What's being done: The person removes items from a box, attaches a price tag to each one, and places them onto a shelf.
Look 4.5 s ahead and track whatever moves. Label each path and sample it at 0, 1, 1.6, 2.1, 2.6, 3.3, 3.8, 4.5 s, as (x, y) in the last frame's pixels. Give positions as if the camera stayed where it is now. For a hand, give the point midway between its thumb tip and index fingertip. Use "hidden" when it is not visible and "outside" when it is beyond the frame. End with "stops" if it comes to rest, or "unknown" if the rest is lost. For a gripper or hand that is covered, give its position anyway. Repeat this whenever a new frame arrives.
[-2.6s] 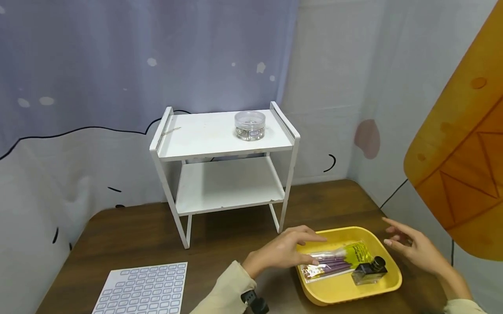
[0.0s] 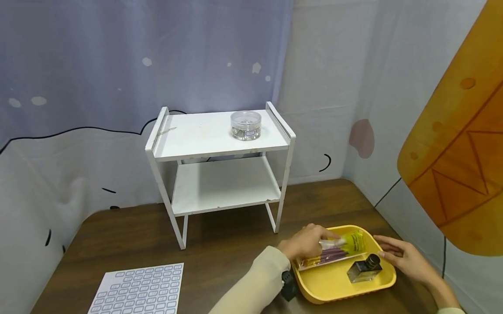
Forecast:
yellow and clear pack of paintbrushes: (329, 251) (289, 241) (234, 268) (233, 277) stops
left hand: (324, 241) (284, 229) (235, 255) (234, 266) (231, 259) (171, 252) (122, 277) (119, 283)
right hand: (371, 243) (370, 244) (370, 245) (371, 244) (371, 246) (373, 219) (312, 224) (256, 249)

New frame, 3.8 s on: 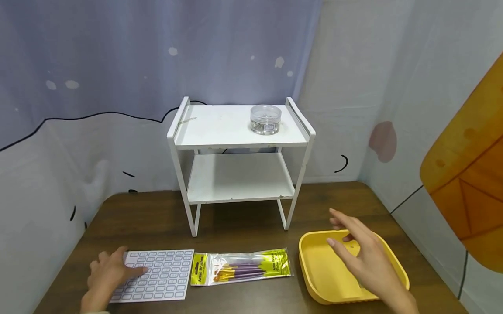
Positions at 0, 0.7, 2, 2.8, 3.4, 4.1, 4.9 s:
white sheet of blue-bordered labels: (152, 276) (149, 278) (185, 277) (237, 256) (244, 251) (257, 252) (248, 246)
left hand: (137, 258) (134, 263) (157, 257) (198, 228) (205, 229) (220, 233) (236, 237)
right hand: (325, 223) (267, 244) (246, 246) (269, 235) (277, 233) (275, 230) (244, 242)

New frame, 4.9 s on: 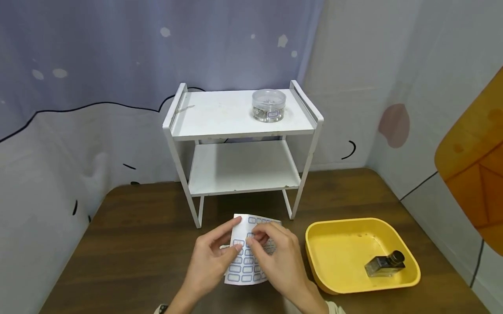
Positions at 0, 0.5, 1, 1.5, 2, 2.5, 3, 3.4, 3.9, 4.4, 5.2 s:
white sheet of blue-bordered labels: (251, 249) (246, 250) (246, 251) (248, 251) (251, 251) (209, 240) (170, 249) (161, 260) (145, 267) stops
small white price sticker: hidden hidden hidden (252, 234) (255, 231) (258, 237) (269, 236) (270, 238) (272, 241) (271, 244) (261, 254)
left hand: (240, 232) (242, 233) (242, 234) (240, 235) (230, 234) (185, 222) (144, 228) (131, 246) (115, 254) (154, 235) (234, 274)
right hand: (248, 237) (245, 237) (249, 237) (249, 235) (251, 235) (259, 232) (271, 231) (271, 234) (273, 237) (273, 239) (261, 248)

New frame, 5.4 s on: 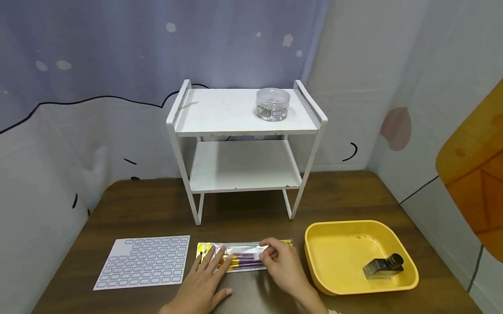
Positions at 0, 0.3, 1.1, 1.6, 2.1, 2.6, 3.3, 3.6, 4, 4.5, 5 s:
right hand: (258, 249) (260, 245) (250, 247) (248, 248) (256, 254) (258, 259) (259, 259) (261, 258) (261, 239) (304, 165) (318, 141)

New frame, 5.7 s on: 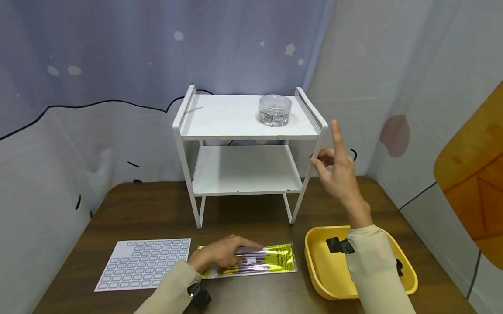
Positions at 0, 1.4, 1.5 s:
yellow and clear pack of paintbrushes: (248, 261) (227, 205) (223, 185)
small white price sticker: (251, 261) (232, 203) (231, 183)
left hand: (248, 253) (229, 190) (228, 173)

